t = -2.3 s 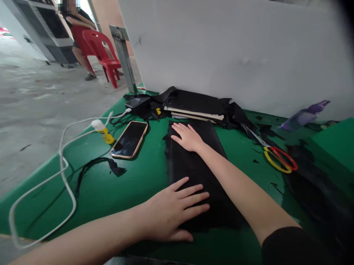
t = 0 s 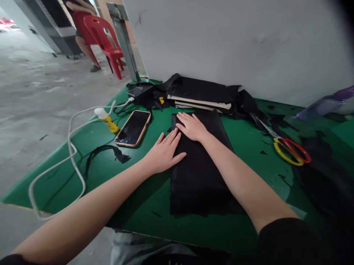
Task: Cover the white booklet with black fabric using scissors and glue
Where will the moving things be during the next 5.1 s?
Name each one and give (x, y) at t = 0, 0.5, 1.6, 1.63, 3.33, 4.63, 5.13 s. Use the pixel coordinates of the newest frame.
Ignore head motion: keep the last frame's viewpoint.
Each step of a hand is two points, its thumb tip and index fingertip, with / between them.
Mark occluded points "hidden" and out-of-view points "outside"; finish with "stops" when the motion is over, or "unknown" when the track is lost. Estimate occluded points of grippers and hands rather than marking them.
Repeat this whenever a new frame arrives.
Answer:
right hand: (177, 124)/(176, 115) (190, 113)/(187, 110) (192, 117)/(190, 117) (193, 116)/(190, 116) (189, 114)/(186, 108) (198, 114)/(196, 111) (203, 115)/(196, 110)

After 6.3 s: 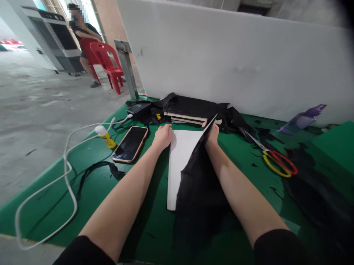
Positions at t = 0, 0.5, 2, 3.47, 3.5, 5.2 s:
left hand: (171, 128)/(174, 127) (168, 121)/(173, 121) (177, 127)/(178, 126) (175, 131)/(174, 127) (175, 131)/(174, 127) (175, 128)/(174, 132)
right hand: (209, 121)/(207, 127) (198, 126)/(195, 123) (191, 129)/(186, 127) (206, 119)/(204, 126) (206, 119)/(204, 126) (201, 123)/(201, 125)

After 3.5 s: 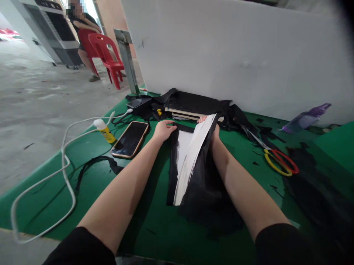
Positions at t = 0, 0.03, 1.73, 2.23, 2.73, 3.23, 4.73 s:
right hand: (209, 115)/(207, 122) (208, 115)/(207, 122) (203, 119)/(203, 122) (199, 120)/(201, 122) stops

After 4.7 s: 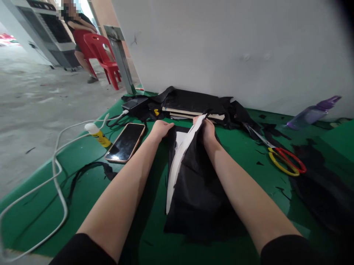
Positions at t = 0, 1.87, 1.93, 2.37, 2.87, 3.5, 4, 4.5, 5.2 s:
white booklet wrapped in black fabric: (194, 175) (193, 175) (193, 175) (194, 178) (202, 177) (203, 178) (203, 179) (202, 185) (201, 183)
right hand: (197, 119)/(198, 122) (189, 127)/(183, 123) (187, 127)/(181, 125) (180, 136)/(175, 132) (221, 128)/(216, 125) (232, 145)/(233, 138) (228, 149)/(222, 143) (220, 152)/(217, 151) (203, 169)/(207, 147)

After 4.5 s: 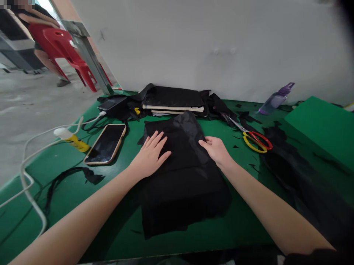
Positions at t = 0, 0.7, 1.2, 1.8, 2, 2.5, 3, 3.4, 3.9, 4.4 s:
left hand: (169, 150)/(167, 136) (170, 151)/(165, 136) (167, 149)/(158, 135) (164, 147)/(156, 133) (162, 145)/(154, 134) (163, 146)/(154, 134) (162, 145)/(154, 133) (169, 155)/(166, 140) unknown
right hand: (199, 141)/(197, 141) (183, 158)/(187, 138) (183, 158)/(187, 139) (198, 141)/(203, 127) (204, 136)/(206, 127) (198, 142)/(201, 129) (160, 212)/(150, 190) (159, 213)/(145, 198) (154, 238)/(142, 212) (164, 221)/(152, 180)

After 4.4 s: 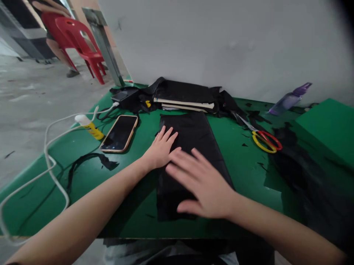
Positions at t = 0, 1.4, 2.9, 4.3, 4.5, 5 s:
yellow glue stick: (90, 127) (90, 127) (178, 127) stops
left hand: (180, 148)/(178, 133) (179, 151)/(182, 137) (167, 126)/(163, 123) (160, 111)/(158, 112) (158, 106)/(158, 101) (158, 108)/(155, 108)
right hand: (182, 205)/(170, 168) (108, 142)/(90, 136) (175, 135)/(181, 126) stops

